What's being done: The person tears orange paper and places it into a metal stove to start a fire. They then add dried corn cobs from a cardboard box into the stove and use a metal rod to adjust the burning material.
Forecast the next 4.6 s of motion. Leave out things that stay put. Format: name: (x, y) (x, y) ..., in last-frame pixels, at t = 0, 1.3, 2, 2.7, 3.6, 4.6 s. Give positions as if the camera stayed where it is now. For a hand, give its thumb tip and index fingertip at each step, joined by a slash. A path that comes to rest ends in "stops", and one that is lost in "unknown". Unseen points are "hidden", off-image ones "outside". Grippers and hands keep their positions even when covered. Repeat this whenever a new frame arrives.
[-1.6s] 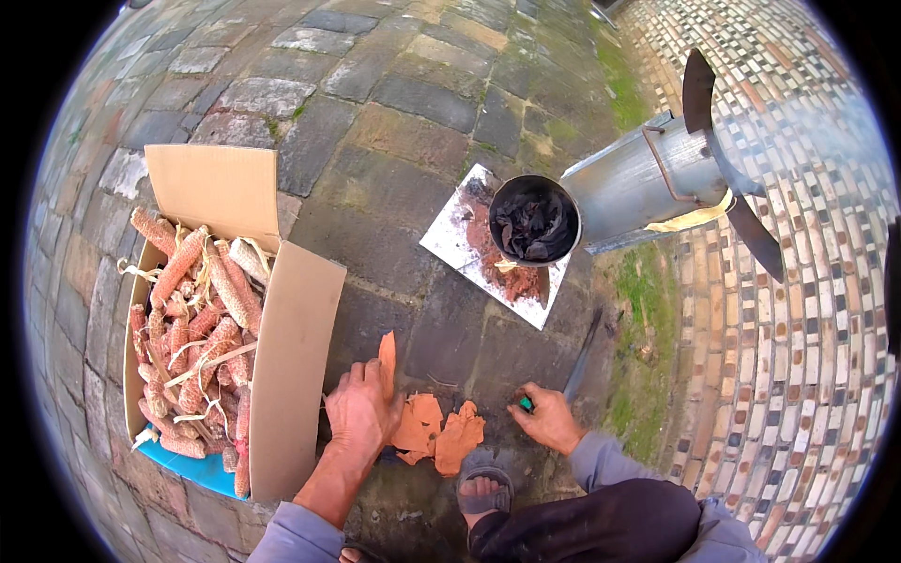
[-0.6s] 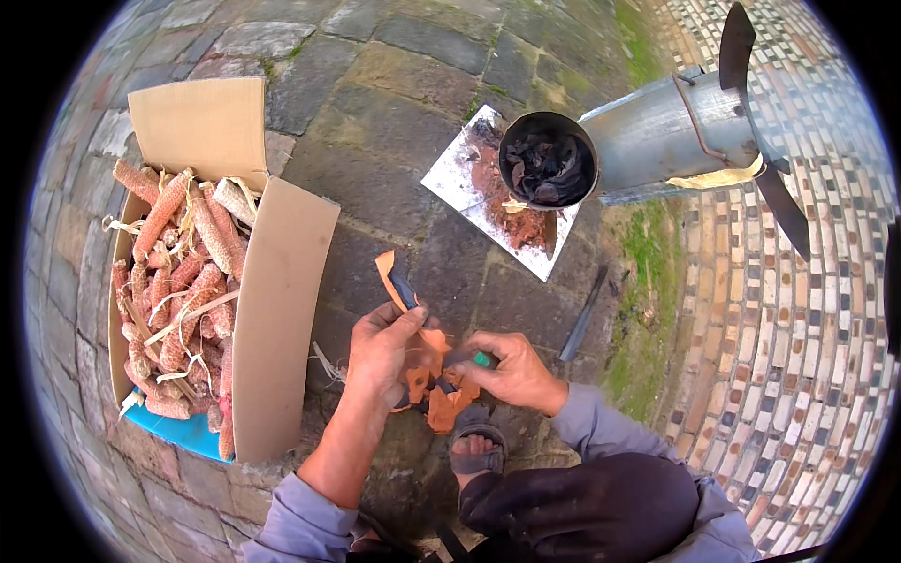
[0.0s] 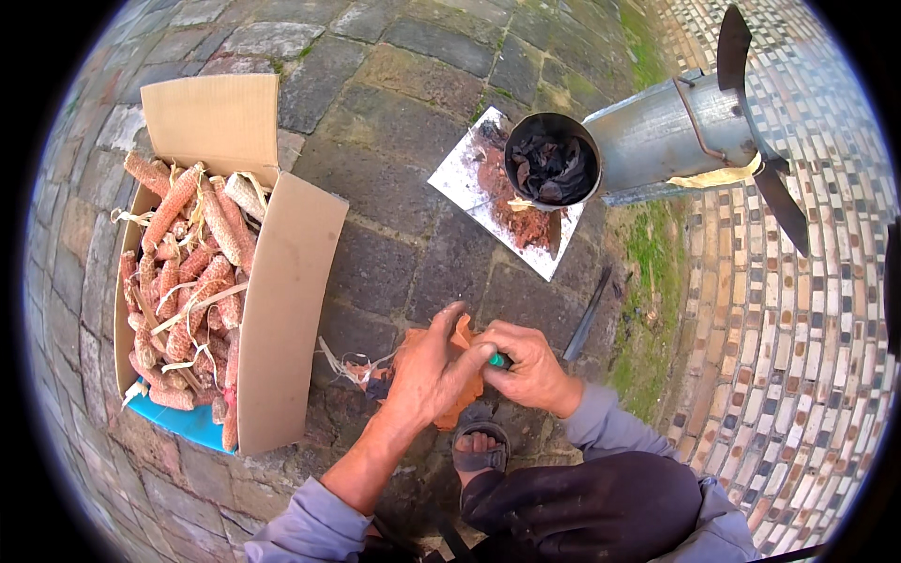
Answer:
crumpled orange paper strip: (459, 334) (457, 346) (452, 301) (529, 156) (547, 171) (549, 171)
green lighter: (497, 360) (502, 347) (518, 328) (509, 322) stops
left hand: (481, 342)/(465, 316) (444, 332)/(436, 326) (431, 308)/(426, 295) (506, 162)/(504, 148) (536, 172)/(534, 159) (521, 158)/(524, 139)
right hand: (478, 363)/(473, 350) (476, 367)/(478, 357) (489, 345)/(500, 333) (492, 325)/(507, 318) stops

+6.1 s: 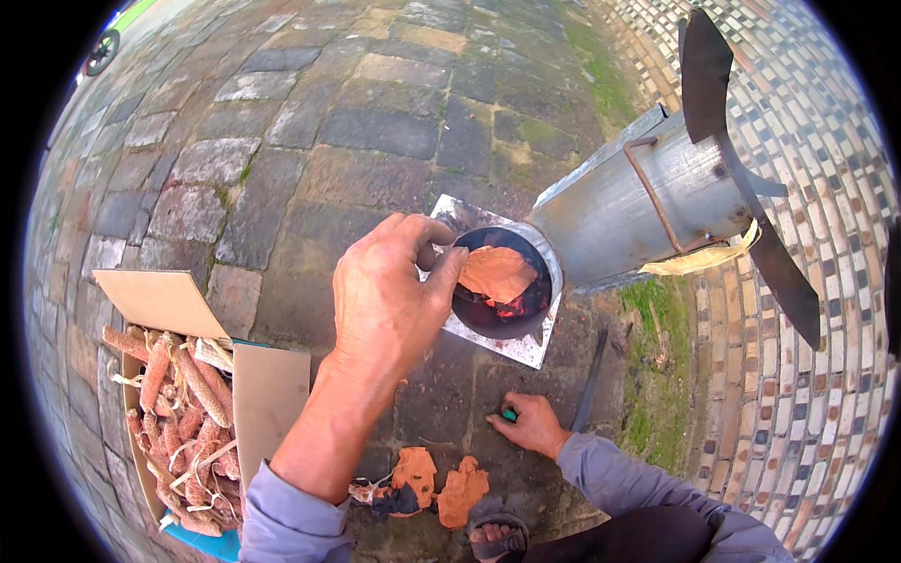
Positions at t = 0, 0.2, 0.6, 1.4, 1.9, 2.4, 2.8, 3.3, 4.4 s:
green lighter: (508, 415) (512, 413) (514, 412) (514, 415) (518, 414) (516, 413) (514, 412) (513, 414) (488, 421)
left hand: (451, 257)/(439, 241) (394, 278)/(379, 265) (397, 420)/(387, 416) (402, 431)/(391, 432) (401, 429)/(392, 432) (401, 427)/(393, 430) (401, 428)/(392, 431) (402, 430)/(393, 432) (402, 478)/(386, 453)
right hand: (490, 419)/(508, 412) (493, 418)/(512, 411) (492, 417)/(512, 409) (495, 421)/(514, 413) (497, 420)/(515, 410) (496, 419)/(514, 409) (494, 419)/(511, 408) (494, 420)/(512, 412) (465, 437)/(478, 421)

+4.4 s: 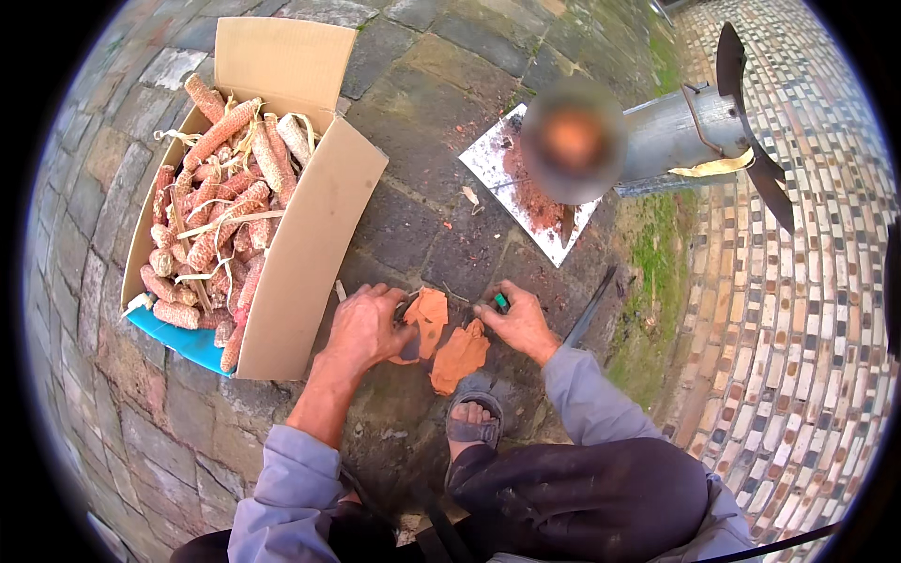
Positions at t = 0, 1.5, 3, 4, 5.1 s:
orange paper piece with dark gray backing: (425, 318) (474, 315) (483, 286) (549, 143) (582, 141)
green lighter: (501, 301) (499, 299) (555, 271) (517, 316) (499, 339)
left hand: (407, 328)/(400, 299) (456, 327)/(443, 318) (442, 297)/(440, 278) (500, 152)/(490, 146) (555, 141)/(542, 126)
right hand: (477, 309)/(491, 300) (463, 319)/(470, 297) (525, 265)/(526, 273) (491, 317)/(496, 323) (475, 342)/(481, 349)

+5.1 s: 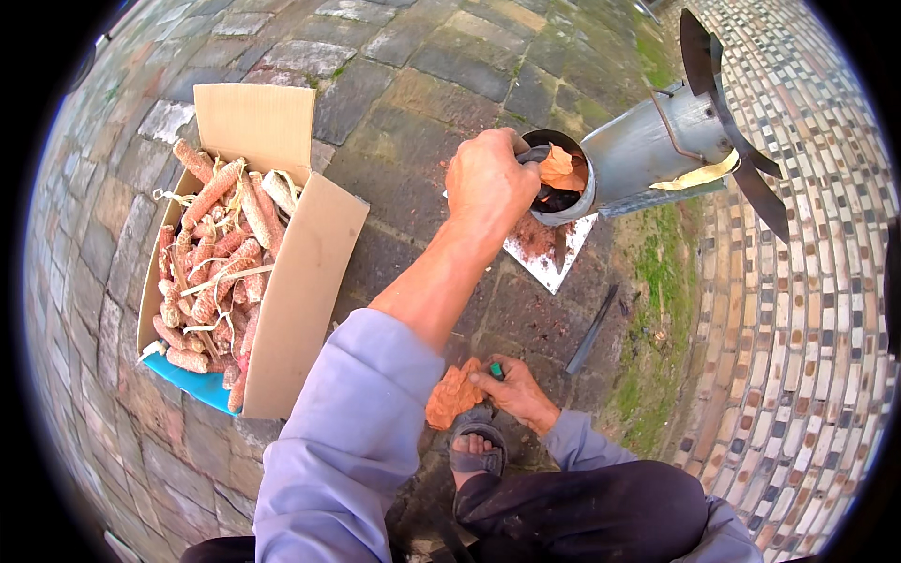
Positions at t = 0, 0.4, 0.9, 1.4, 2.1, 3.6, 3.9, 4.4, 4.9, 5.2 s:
orange paper piece with dark gray backing: (553, 166) (543, 155) (547, 151) (552, 149) (546, 155) (544, 174) (541, 183) stops
left hand: (528, 168)/(514, 155) (520, 153)/(503, 142) (530, 144)/(509, 137) (538, 142)/(519, 131) (525, 148)/(511, 135) (520, 170)/(513, 156) (514, 180)/(517, 163) (505, 179)/(511, 156) (507, 178)/(512, 166) (512, 187)/(517, 177)

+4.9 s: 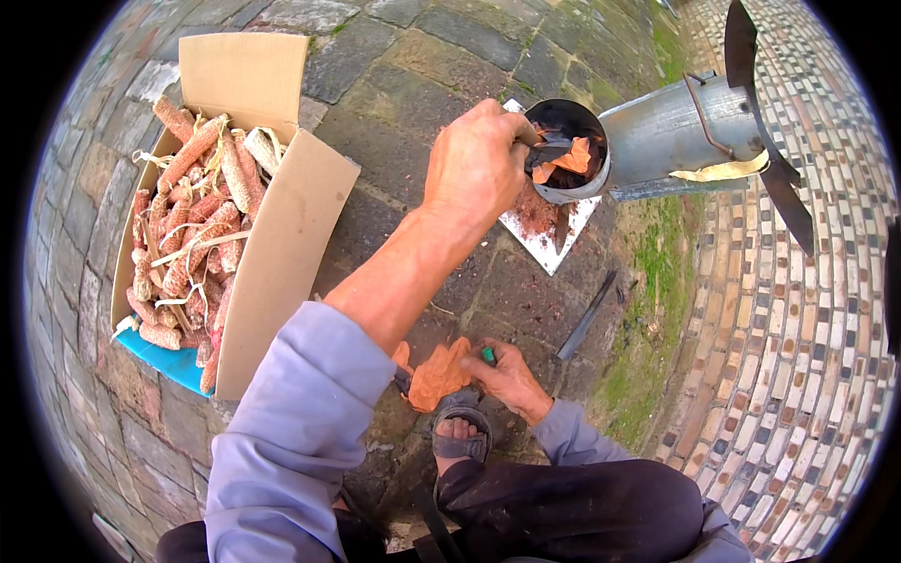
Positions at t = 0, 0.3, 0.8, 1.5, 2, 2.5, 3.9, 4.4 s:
green lighter: (487, 353) (487, 354) (486, 354) (483, 354) (540, 344) (591, 344) (495, 370) (491, 376)
long metal tongs: (587, 315) (587, 315) (587, 315) (587, 315) (587, 315) (596, 322) (442, 270) (464, 193)
left hand: (518, 149)/(524, 135) (522, 159)/(529, 148) (520, 188)/(525, 158) (538, 214)/(542, 167) (475, 214)/(471, 182) (429, 280)/(428, 259) (363, 279)/(365, 247) (389, 203)/(392, 173)
right hand: (463, 359)/(469, 364) (463, 359)/(470, 365) (461, 359)/(470, 366) (456, 361)/(465, 365) (519, 343)/(533, 344) (579, 338)/(593, 343) (461, 381)/(458, 377) (458, 392)/(459, 391)

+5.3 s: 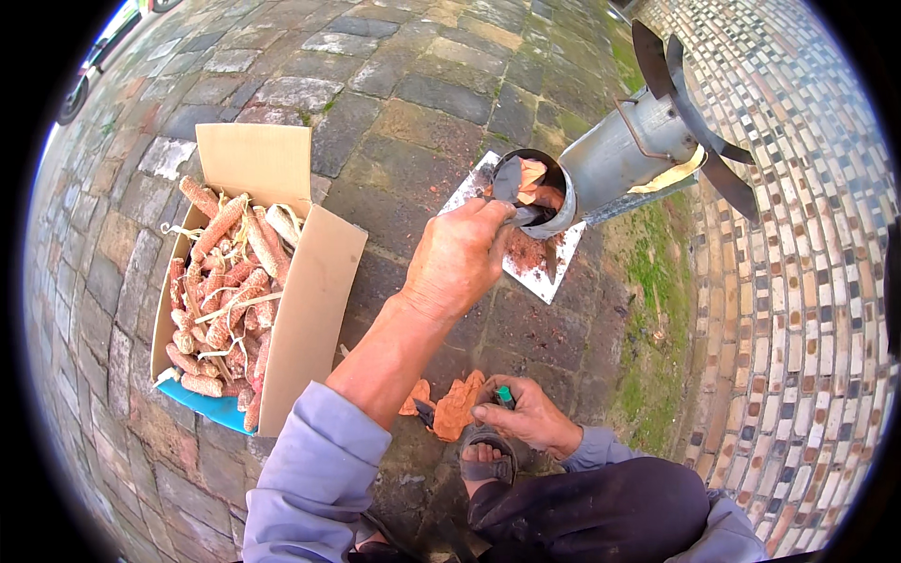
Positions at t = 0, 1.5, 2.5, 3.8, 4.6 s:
orange paper piece with dark gray backing: (521, 180) (522, 175) (532, 171) (529, 168) (541, 173)
long metal tongs: (521, 217) (534, 209) (538, 206) (498, 210) (485, 200)
left hand: (502, 230)/(507, 211) (493, 238)/(494, 222) (496, 234)/(495, 218) (427, 250)/(421, 231) (417, 236)/(408, 221)

